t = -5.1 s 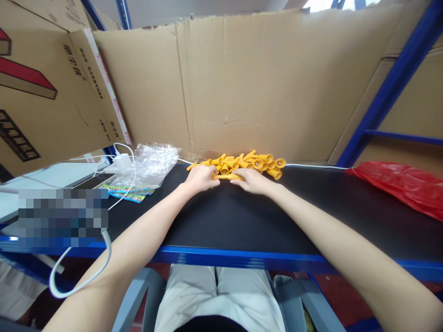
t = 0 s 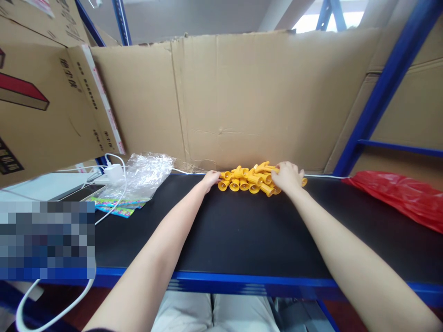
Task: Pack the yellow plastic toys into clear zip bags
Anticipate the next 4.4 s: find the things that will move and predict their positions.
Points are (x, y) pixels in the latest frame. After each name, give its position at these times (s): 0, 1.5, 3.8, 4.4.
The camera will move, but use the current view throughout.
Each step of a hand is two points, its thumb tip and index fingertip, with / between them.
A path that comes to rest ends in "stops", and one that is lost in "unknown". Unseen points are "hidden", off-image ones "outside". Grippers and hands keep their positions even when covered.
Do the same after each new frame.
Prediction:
pile of yellow plastic toys: (258, 179) (257, 179) (273, 179) (274, 180)
right hand: (275, 171)/(275, 169) (272, 169)/(272, 167) (242, 178)/(244, 169) (235, 183)/(233, 173)

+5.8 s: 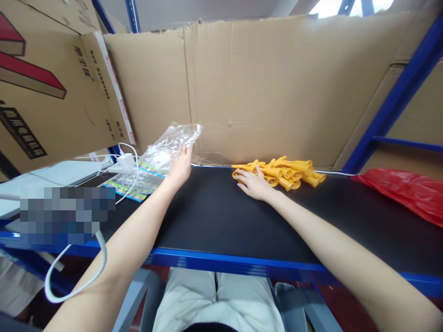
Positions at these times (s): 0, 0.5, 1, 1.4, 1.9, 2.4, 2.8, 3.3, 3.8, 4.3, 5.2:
clear zip bag with colorful header: (168, 151) (206, 175) (208, 177) stops
yellow plastic toy: hidden hidden hidden hidden (239, 173) (246, 169) (246, 156) (240, 176) (229, 177) (222, 179) (215, 184)
left hand: (185, 164)/(193, 147) (215, 179)/(214, 185) (215, 184)/(211, 176) (214, 184)/(211, 177) (214, 184)/(212, 177) (212, 184)/(211, 177) (207, 184)/(210, 178) (209, 180)/(210, 179) (209, 170)/(211, 169) (201, 168)/(202, 167) (193, 177)/(195, 172)
right hand: (240, 183)/(234, 178) (240, 183)/(235, 179) (241, 181)/(239, 178) (241, 181)/(236, 177) (242, 179)/(242, 177) (251, 163)/(253, 159) (259, 155)/(258, 149) (250, 169)/(249, 168) (238, 181)/(236, 174) (230, 187)/(228, 177) (226, 190)/(225, 182)

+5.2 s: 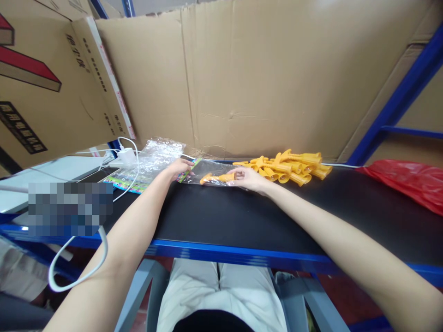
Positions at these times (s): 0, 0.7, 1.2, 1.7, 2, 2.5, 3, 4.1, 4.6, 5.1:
yellow plastic toy: (217, 178) (203, 178) (198, 180) (200, 182) (201, 183) (197, 181) stops
yellow plastic toy: hidden hidden hidden hidden hidden hidden hidden (262, 151) (266, 148) (272, 143)
left hand: (194, 171)/(196, 166) (193, 170)/(195, 167) (195, 168)/(196, 169) (199, 162)/(200, 158) (205, 167)/(207, 160) (197, 169)/(197, 160) (197, 169)/(197, 161) unknown
right hand: (227, 184)/(226, 175) (213, 186)/(208, 176) (215, 186)/(209, 180) (213, 186)/(208, 180) (214, 185)/(209, 180) (239, 159)/(244, 166) (245, 181)/(250, 177) (257, 151)/(259, 144) (262, 147)/(263, 141) (267, 140)/(269, 132)

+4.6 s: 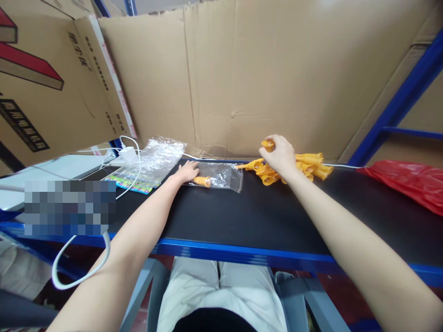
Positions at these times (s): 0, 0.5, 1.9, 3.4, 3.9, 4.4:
yellow plastic toy: (268, 148) (274, 142) (218, 175) (206, 171) stops
yellow plastic toy: hidden (296, 195) (296, 195) (296, 195) (287, 195) (270, 197)
right hand: (264, 147)/(265, 141) (269, 140)/(271, 132) (228, 184)/(227, 180) (264, 165)/(271, 168) (277, 183)/(278, 182) (264, 191)/(262, 191)

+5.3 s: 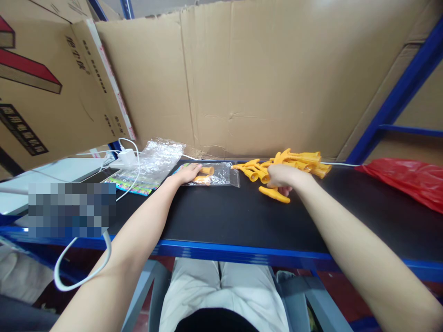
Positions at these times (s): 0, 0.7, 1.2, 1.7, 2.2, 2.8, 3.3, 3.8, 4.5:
clear zip bag with colorful header: (208, 174) (208, 178) (209, 185) (210, 186) (207, 183) (207, 183) (206, 183) (206, 181) (206, 179)
yellow plastic toy: (276, 191) (248, 172) (233, 178) (229, 178) (225, 178) (220, 175) (217, 175) (213, 173) (208, 173)
left hand: (202, 165)/(201, 165) (200, 163)/(200, 169) (208, 172)/(209, 172) (211, 172)/(213, 171) (205, 169)/(201, 164) (206, 170)/(203, 165) (204, 168)/(203, 164) (200, 164)/(201, 162) (198, 164)/(197, 163)
right hand: (270, 187)/(275, 191) (250, 175)/(247, 171) (235, 179)/(235, 178) (231, 180)/(235, 180) (232, 194)/(233, 187) (223, 189)/(227, 183) (223, 187)/(224, 184) (224, 185)/(223, 184) (227, 177)/(228, 175)

